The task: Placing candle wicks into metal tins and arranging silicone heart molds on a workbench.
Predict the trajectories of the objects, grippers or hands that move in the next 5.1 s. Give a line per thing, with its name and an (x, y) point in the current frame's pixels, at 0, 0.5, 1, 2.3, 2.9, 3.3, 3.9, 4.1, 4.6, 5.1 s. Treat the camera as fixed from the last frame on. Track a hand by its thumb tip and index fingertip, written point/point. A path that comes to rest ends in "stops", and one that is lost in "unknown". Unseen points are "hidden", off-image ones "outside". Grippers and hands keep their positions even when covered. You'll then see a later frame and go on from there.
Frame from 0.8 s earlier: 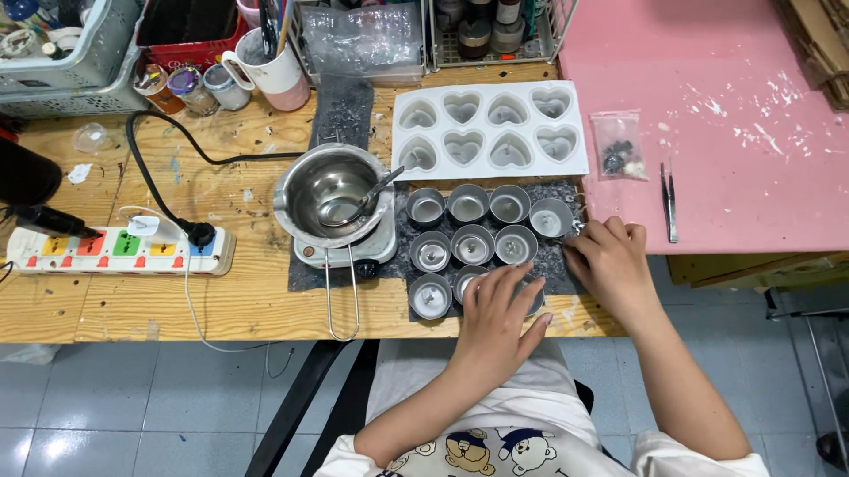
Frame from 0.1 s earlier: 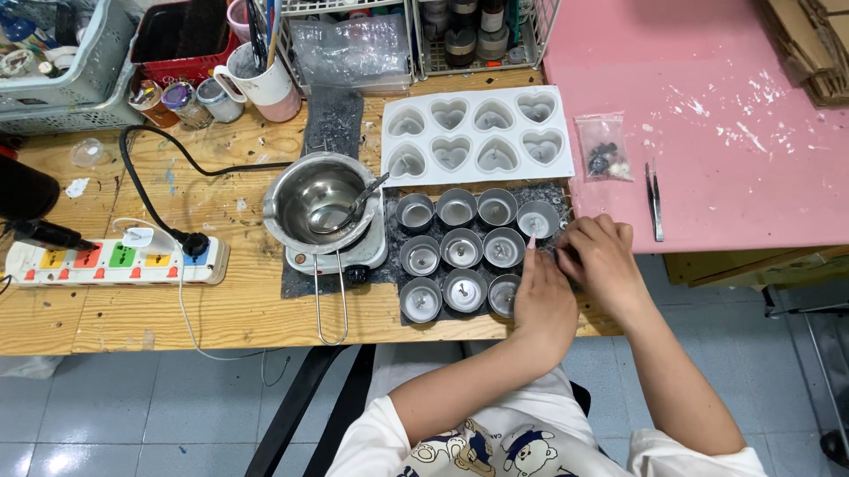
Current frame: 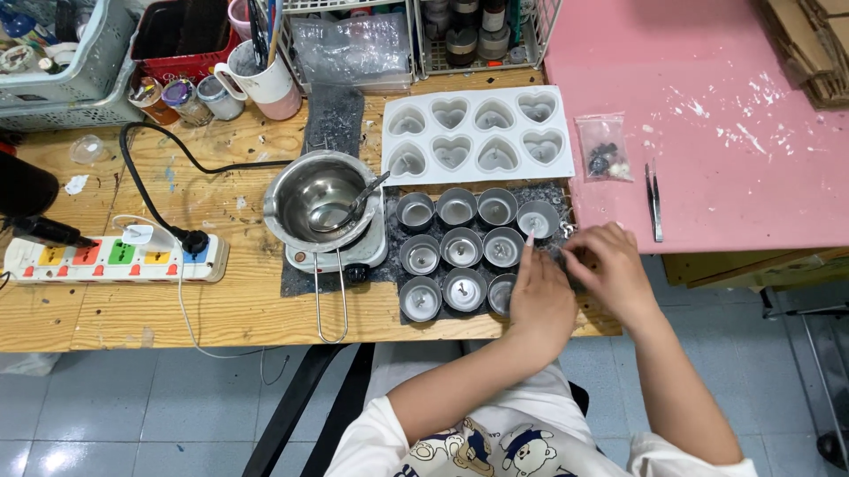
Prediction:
short candle wick with metal base: hidden (538, 300) (489, 331) (488, 240) hidden hidden hidden hidden (408, 209) (408, 209)
left hand: (559, 295)/(548, 263) (536, 293)/(536, 283) (484, 315)/(487, 303) (484, 253)/(486, 240) (465, 262)/(432, 226) (466, 261)/(426, 227) (467, 262)/(427, 229) (467, 263)/(427, 229) (471, 271)/(435, 233) (527, 278)/(507, 236)
right hand: (567, 258)/(571, 248) (541, 311)/(543, 292) (496, 323)/(495, 306) (503, 251)/(496, 234) (448, 208)/(445, 199) (422, 210)/(419, 206) (419, 215)/(418, 211) (420, 214)/(420, 211) (484, 188)/(480, 172) (571, 235)/(573, 225)

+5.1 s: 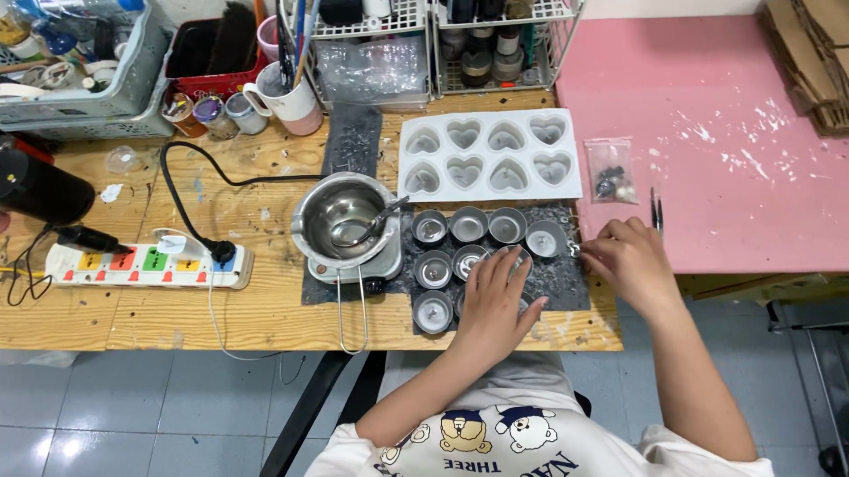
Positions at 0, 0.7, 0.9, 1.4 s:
left hand: (543, 303)/(524, 261) (511, 290)/(485, 249) (495, 273)/(468, 235) (498, 275)/(470, 242)
right hand: (585, 260)/(588, 250) (537, 242)/(536, 231) (494, 229)/(490, 221) (473, 231)/(474, 224)

